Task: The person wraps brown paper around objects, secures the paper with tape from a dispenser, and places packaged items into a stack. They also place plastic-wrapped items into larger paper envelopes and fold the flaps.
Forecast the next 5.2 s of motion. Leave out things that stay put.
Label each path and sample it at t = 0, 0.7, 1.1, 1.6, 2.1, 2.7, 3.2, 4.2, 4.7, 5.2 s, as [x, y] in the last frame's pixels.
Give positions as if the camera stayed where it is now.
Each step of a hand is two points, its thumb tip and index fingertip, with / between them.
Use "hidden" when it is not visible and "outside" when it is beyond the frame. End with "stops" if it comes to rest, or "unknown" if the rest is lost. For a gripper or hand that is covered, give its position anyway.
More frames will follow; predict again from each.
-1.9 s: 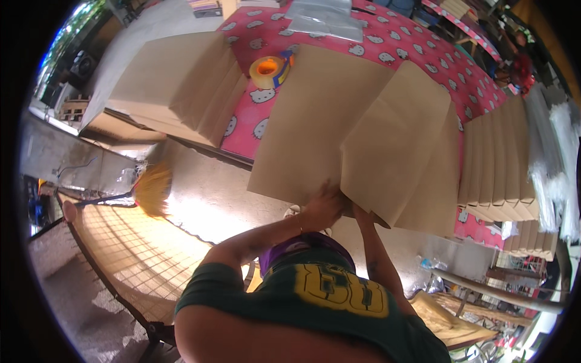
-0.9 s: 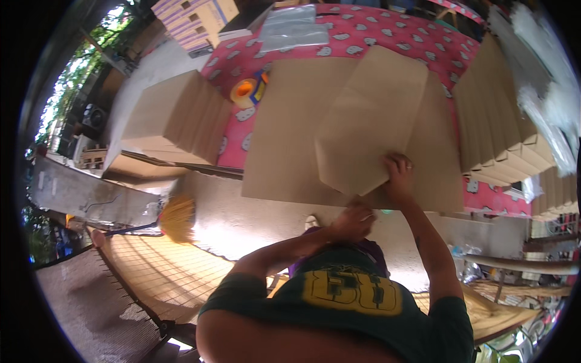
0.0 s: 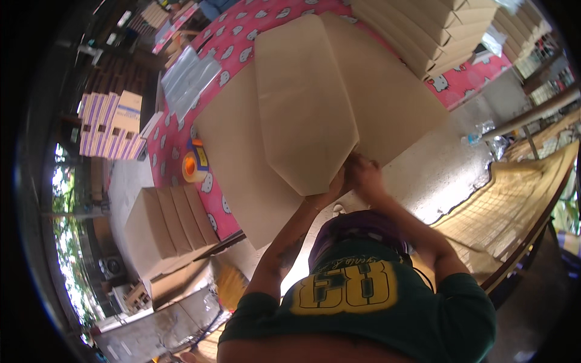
brown paper-wrapped package: [302, 102] [307, 106] [294, 101] [299, 98] [302, 94] [306, 96] [306, 88] [304, 92] [303, 82] [303, 90]
left hand: [343, 168]/[341, 157] [347, 193]/[346, 189] [280, 153]/[291, 152] [327, 209]/[328, 201] [302, 157]/[300, 126] [304, 181]/[311, 162] [301, 176]/[306, 159] [319, 151]/[313, 150] [317, 141]/[308, 137] [269, 122]/[260, 120]
right hand: [346, 173]/[349, 156] [334, 212]/[330, 217] [270, 153]/[271, 140] [282, 141]/[281, 130] [328, 150]/[315, 123] [327, 170]/[317, 155] [332, 169]/[319, 154] [342, 151]/[334, 135] [326, 142]/[331, 136] [329, 141]/[360, 120]

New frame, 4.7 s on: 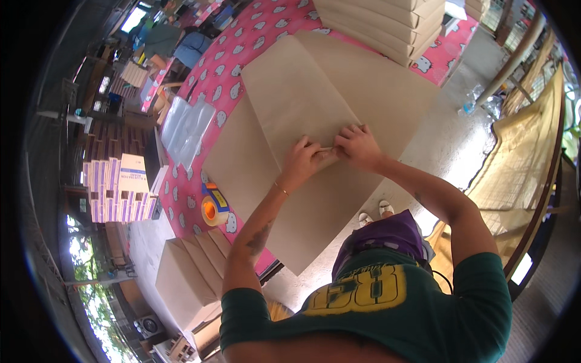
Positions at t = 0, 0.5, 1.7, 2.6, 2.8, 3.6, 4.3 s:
brown paper-wrapped package: [300, 102] [302, 109] [307, 101] [299, 114] [298, 111] [303, 106] [257, 85]
orange and blue tape dispenser: [213, 206] [213, 206] [315, 140] [237, 192] [236, 199] stops
left hand: [329, 153]/[320, 152] [277, 149]/[268, 149] [331, 130]/[332, 122] [251, 188]/[239, 175] [281, 175]/[271, 165] [260, 113]/[267, 114] [204, 132]/[214, 120]
right hand: [337, 152]/[340, 145] [340, 151]/[363, 122] [337, 146]/[370, 123] [336, 148]/[354, 122] [339, 147]/[355, 123] [318, 81]/[329, 74] [344, 14]/[311, 23]

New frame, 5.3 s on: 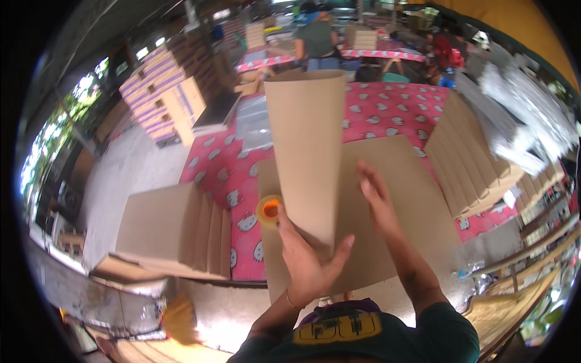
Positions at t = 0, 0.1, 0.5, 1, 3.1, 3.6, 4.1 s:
brown paper-wrapped package: [307, 159] [323, 154] [355, 133] [385, 144] [366, 207] stops
left hand: [345, 233]/[293, 202] [336, 226]/[282, 201] [324, 197]/[296, 159] [357, 178]/[335, 145] [330, 212]/[333, 204] [334, 258]/[338, 249] [332, 254]/[332, 243]
right hand: [363, 184]/[359, 164] [359, 162]/[352, 151] [411, 162]/[407, 143] [437, 166]/[436, 144] unknown

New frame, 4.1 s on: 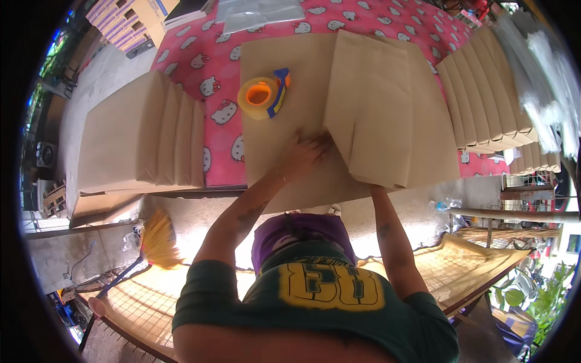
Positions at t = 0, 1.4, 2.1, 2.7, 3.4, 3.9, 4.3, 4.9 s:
brown paper-wrapped package: [370, 109] [368, 105] [369, 103] [372, 101] [371, 103] [376, 103] [371, 97] [374, 94]
left hand: [327, 156]/[328, 143] [388, 171]/[382, 157] [382, 169]/[379, 155] [367, 172]/[371, 162] [332, 122]/[334, 130] [365, 205]/[364, 208] [359, 94]/[357, 90] [343, 141]/[336, 100]

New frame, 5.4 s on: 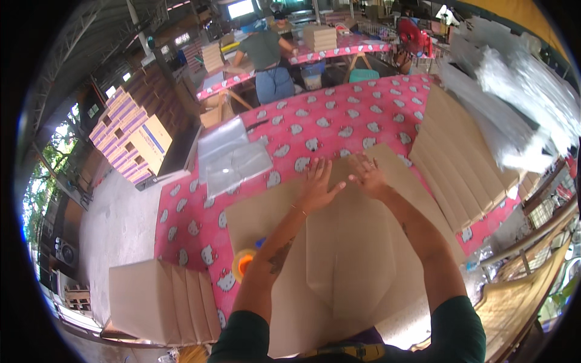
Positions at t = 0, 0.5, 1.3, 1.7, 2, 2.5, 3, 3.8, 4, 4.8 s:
orange and blue tape dispenser: [245, 263] [245, 263] [245, 263] [245, 263] [245, 263] [245, 263] [245, 263] [245, 263] [245, 263] [259, 261]
left hand: [342, 187]/[328, 162] [341, 202]/[337, 184] [343, 275]/[342, 246] [340, 280]/[346, 252] [339, 282]/[348, 263] [327, 299]/[336, 281] [331, 298]/[343, 286] [350, 275]/[334, 273] [350, 268]/[338, 266] [291, 255]/[279, 238]
right hand: [350, 180]/[351, 160] [346, 204]/[344, 185] [352, 275]/[352, 248] [355, 277]/[355, 255] [359, 290]/[361, 278] [361, 295]/[361, 281] [372, 288]/[363, 278] [359, 272]/[367, 267] [360, 268]/[366, 266] [362, 269]/[392, 255]

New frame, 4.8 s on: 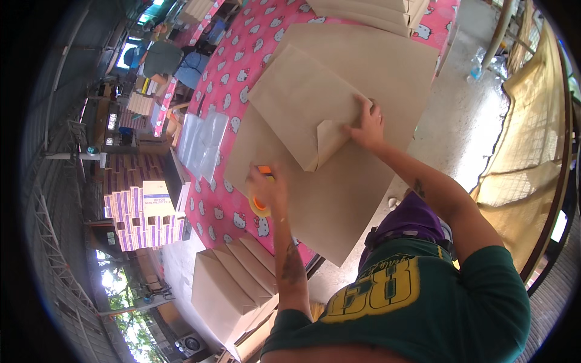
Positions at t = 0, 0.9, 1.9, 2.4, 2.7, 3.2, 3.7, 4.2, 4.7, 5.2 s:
brown paper-wrapped package: [307, 107] [309, 107] [303, 114] [308, 100] [304, 105] [306, 104] [274, 98] [261, 86] [262, 85] [266, 81]
orange and blue tape dispenser: [261, 192] [327, 107] [216, 184] [243, 195] stops
left hand: [275, 166]/[254, 161] [338, 102]/[334, 92] [237, 180]/[233, 179] [305, 153]/[286, 142] [300, 141]/[283, 142] [296, 156]/[283, 152] [270, 144]/[250, 140] [212, 129]/[158, 129] [201, 57]/[194, 63] [201, 61]/[188, 67]
right hand: [342, 128]/[357, 96] [337, 130]/[365, 97] [335, 129]/[350, 98] [306, 155]/[296, 135] [343, 100]/[345, 83] [352, 79]/[346, 73] [317, 55]/[301, 34] [243, 96]/[205, 78] [218, 78]/[209, 64] [215, 58]/[192, 47]

